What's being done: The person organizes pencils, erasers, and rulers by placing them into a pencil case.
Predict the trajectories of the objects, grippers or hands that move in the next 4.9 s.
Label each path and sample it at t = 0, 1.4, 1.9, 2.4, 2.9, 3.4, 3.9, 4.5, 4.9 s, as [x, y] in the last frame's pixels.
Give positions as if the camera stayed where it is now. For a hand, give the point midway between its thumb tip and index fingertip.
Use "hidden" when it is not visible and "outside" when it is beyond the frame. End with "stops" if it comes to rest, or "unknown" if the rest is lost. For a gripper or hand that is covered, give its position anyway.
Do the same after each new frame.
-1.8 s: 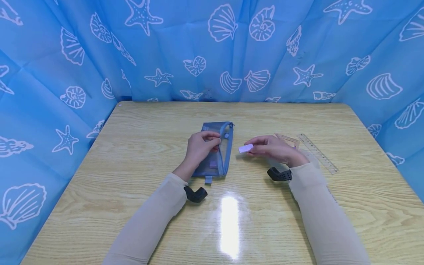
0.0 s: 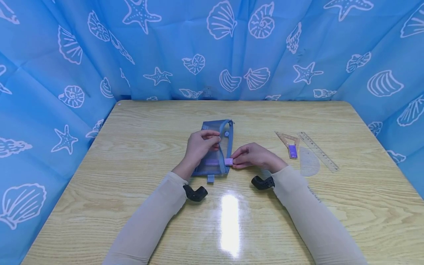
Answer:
purple eraser: [293, 152] [293, 152] [293, 152] [293, 152] [293, 153] [290, 151] [264, 147] [240, 148] [229, 154]
right hand: [237, 160] [232, 162] [240, 154] [289, 140] [295, 151] [289, 148] [268, 142] [247, 147] [238, 151]

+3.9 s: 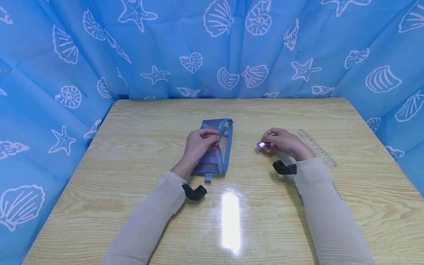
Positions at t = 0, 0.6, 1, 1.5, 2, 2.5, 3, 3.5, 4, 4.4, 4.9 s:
purple eraser: [263, 145] [239, 147] [228, 152] [226, 155] [225, 155] [222, 155] hidden hidden hidden hidden hidden
right hand: [266, 140] [246, 145] [236, 150] [236, 153] [234, 153] [231, 151] [282, 128] [289, 142] stops

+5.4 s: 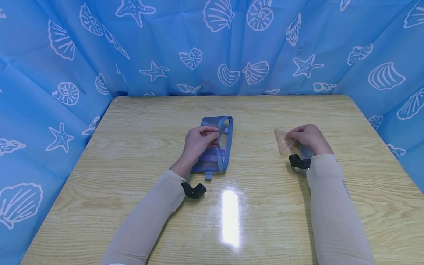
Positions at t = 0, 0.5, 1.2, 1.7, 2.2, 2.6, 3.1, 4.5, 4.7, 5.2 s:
translucent triangle ruler: [283, 141] [278, 142] [265, 138] [252, 140] [240, 139] [231, 140] [224, 141] hidden hidden hidden
right hand: [292, 136] [288, 135] [278, 133] [267, 134] [256, 135] [247, 139] [237, 141] [268, 130] [299, 129] [316, 142]

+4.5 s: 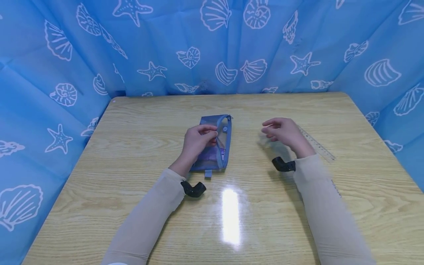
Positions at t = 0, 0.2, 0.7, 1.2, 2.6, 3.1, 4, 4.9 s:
clear straight ruler: [315, 143] [315, 143] [315, 143] [305, 135] [298, 114] [279, 109] [253, 127] [234, 142]
right hand: [266, 127] [297, 127] [314, 139] [313, 140] [309, 112] [285, 108] [259, 124] [241, 137]

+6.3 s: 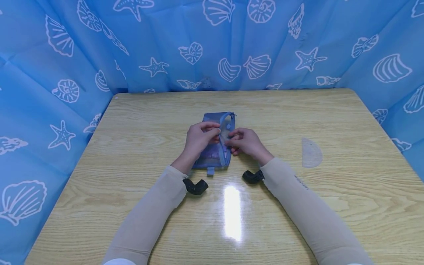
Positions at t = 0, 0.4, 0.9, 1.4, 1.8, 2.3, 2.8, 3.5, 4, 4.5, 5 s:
clear protractor: [311, 153] [311, 153] [311, 153] [311, 153] [308, 150] [301, 149] [292, 134] [282, 126] [288, 113] [270, 123] [247, 132]
right hand: [231, 139] [235, 136] [292, 129] [318, 153] [313, 155] [311, 146] [300, 129] [297, 118] [300, 117] [280, 121] [259, 128]

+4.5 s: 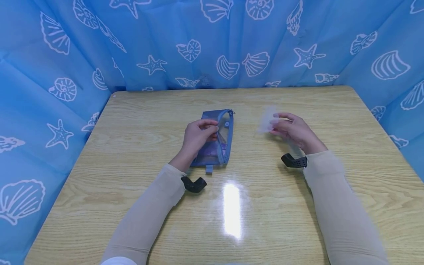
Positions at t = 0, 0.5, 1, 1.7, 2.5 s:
clear protractor: [269, 121] [246, 130] [229, 135] [225, 136] [222, 136]
right hand: [279, 119] [257, 126] [241, 133] [234, 135] [228, 135]

